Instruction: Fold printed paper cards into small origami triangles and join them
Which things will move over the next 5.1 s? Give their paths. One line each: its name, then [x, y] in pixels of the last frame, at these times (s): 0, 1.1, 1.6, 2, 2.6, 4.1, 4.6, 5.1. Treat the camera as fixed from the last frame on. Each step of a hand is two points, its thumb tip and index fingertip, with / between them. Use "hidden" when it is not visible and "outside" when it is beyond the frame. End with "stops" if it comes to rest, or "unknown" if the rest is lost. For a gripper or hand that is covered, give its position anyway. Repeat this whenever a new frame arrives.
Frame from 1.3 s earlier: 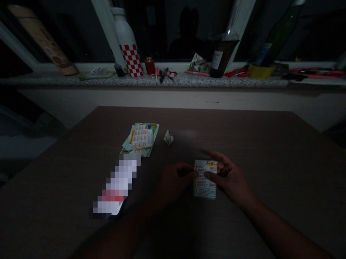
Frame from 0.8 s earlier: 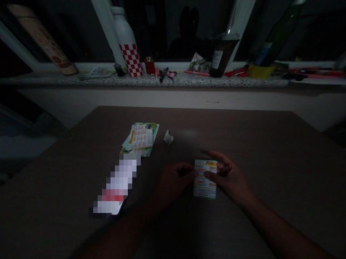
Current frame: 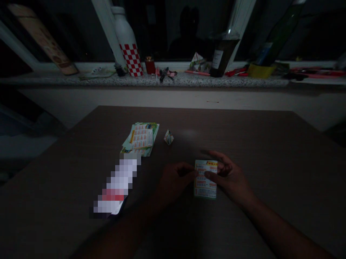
printed paper calendar card: [205, 179] [206, 179] [206, 179] [206, 179] [205, 176] [197, 174] stops
left hand: [198, 173]/[197, 173] [198, 173]/[197, 173] [198, 173]/[197, 173] [198, 173]/[197, 173] [197, 170]/[196, 171] [189, 167]/[186, 162] [189, 170]/[186, 167] [188, 169]/[185, 168]
right hand: [205, 173]/[208, 153] [205, 173]/[208, 153] [205, 173]/[208, 153] [205, 173]/[208, 153] [207, 171]/[209, 152] [211, 166]/[214, 152] [206, 174]/[203, 160] [206, 178]/[203, 167]

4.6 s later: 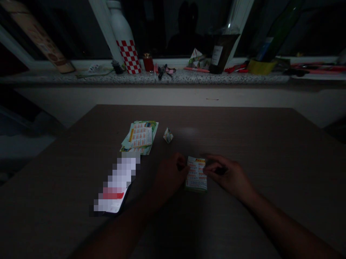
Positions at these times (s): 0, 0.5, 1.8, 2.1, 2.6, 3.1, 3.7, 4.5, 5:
printed paper calendar card: [197, 173] [197, 173] [198, 171] [200, 165] [209, 173] [208, 170] [203, 171] [198, 167] [203, 169]
left hand: [189, 168]/[186, 165] [188, 167]/[185, 166] [189, 165]/[185, 165] [190, 163]/[183, 162] [206, 186]/[205, 183] [197, 171]/[198, 169] [198, 170]/[197, 172] [175, 156]/[175, 157] [196, 171]/[197, 171]
right hand: [206, 171]/[203, 158] [206, 176]/[203, 164] [207, 179]/[206, 154] [210, 166]/[207, 160] [217, 164]/[212, 161] [212, 173]/[208, 165] [210, 178]/[204, 176] [215, 176]/[208, 173] [212, 176]/[209, 172]

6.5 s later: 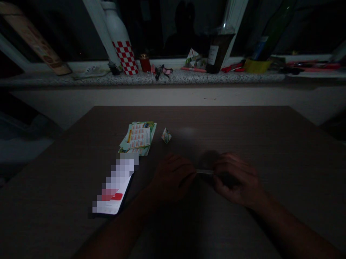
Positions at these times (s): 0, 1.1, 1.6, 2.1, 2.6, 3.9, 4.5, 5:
printed paper calendar card: [204, 172] [206, 181] [206, 178] [204, 176] [202, 175] [207, 192] [208, 191] [203, 178]
left hand: [195, 174]/[196, 175] [187, 180]/[189, 179] [194, 181]/[194, 178] [188, 173]/[188, 174] [188, 162]/[189, 163] [206, 188]/[203, 185] [207, 187]/[208, 189] [198, 173]/[199, 174]
right hand: [216, 177]/[215, 176] [218, 183]/[219, 187] [218, 181]/[218, 185] [217, 176]/[215, 177] [222, 165]/[215, 170] [207, 192]/[219, 199] [206, 193]/[220, 199] [211, 178]/[207, 172]

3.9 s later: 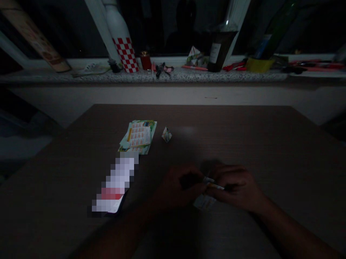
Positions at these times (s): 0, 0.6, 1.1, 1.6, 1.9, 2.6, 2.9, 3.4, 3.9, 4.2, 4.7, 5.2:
printed paper calendar card: [208, 192] [209, 191] [204, 177] [204, 178] [204, 178] [203, 177] [203, 176] [202, 176] [202, 175] [203, 170] [202, 167] [202, 170]
left hand: [206, 187]/[203, 184] [207, 187]/[208, 188] [198, 173]/[199, 173] [199, 173]/[200, 173] [198, 172]/[200, 174] [196, 174]/[199, 175] [196, 173]/[199, 174] [195, 173]/[197, 172] [196, 173]/[199, 173] [198, 176]/[198, 167] [202, 178]/[201, 182] [190, 172]/[190, 174]
right hand: [207, 192]/[220, 199] [206, 192]/[220, 199] [211, 177]/[208, 172] [210, 176]/[208, 174] [211, 176]/[209, 174] [212, 177]/[208, 174] [213, 178]/[209, 178] [216, 176]/[212, 176] [216, 175]/[213, 175] [217, 177]/[213, 175] [211, 184]/[204, 184] [217, 182]/[212, 181]

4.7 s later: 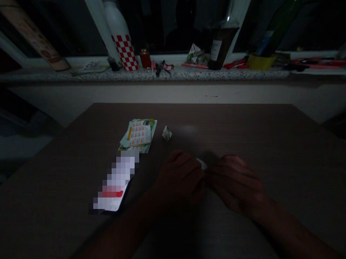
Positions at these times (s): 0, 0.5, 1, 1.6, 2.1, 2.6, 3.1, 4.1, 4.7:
printed paper calendar card: [203, 165] [203, 169] [204, 167] [205, 171] [207, 175] [205, 172] [200, 165] [205, 172] [208, 172]
left hand: [203, 177]/[202, 180] [190, 170]/[191, 173] [203, 177]/[207, 177] [204, 180]/[210, 181] [203, 181]/[209, 181] [197, 172]/[201, 174] [191, 161]/[192, 161] [202, 177]/[204, 179] [202, 177]/[204, 178]
right hand: [212, 182]/[205, 182] [218, 180]/[213, 179] [214, 180]/[208, 180] [214, 181]/[209, 181] [212, 181]/[209, 181] [212, 174]/[210, 175] [213, 171]/[210, 162] [208, 178]/[207, 179] [214, 174]/[217, 181]

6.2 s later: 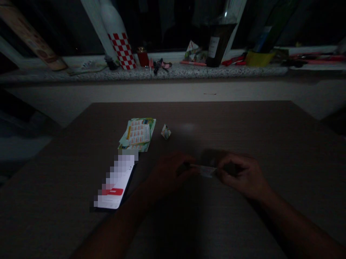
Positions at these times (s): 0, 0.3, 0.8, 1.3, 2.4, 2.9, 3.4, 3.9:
printed paper calendar card: [205, 170] [203, 173] [200, 162] [203, 162] [201, 167] stops
left hand: [197, 171]/[194, 165] [199, 183]/[202, 161] [201, 176]/[196, 153] [196, 166]/[195, 147] [187, 176]/[198, 175] [187, 179]/[200, 177] [190, 175]/[195, 172] [192, 167]/[192, 167]
right hand: [218, 170]/[220, 173] [215, 168]/[220, 171] [214, 166]/[205, 159] [208, 163]/[204, 155] [210, 165]/[203, 159] [202, 174]/[194, 167] stops

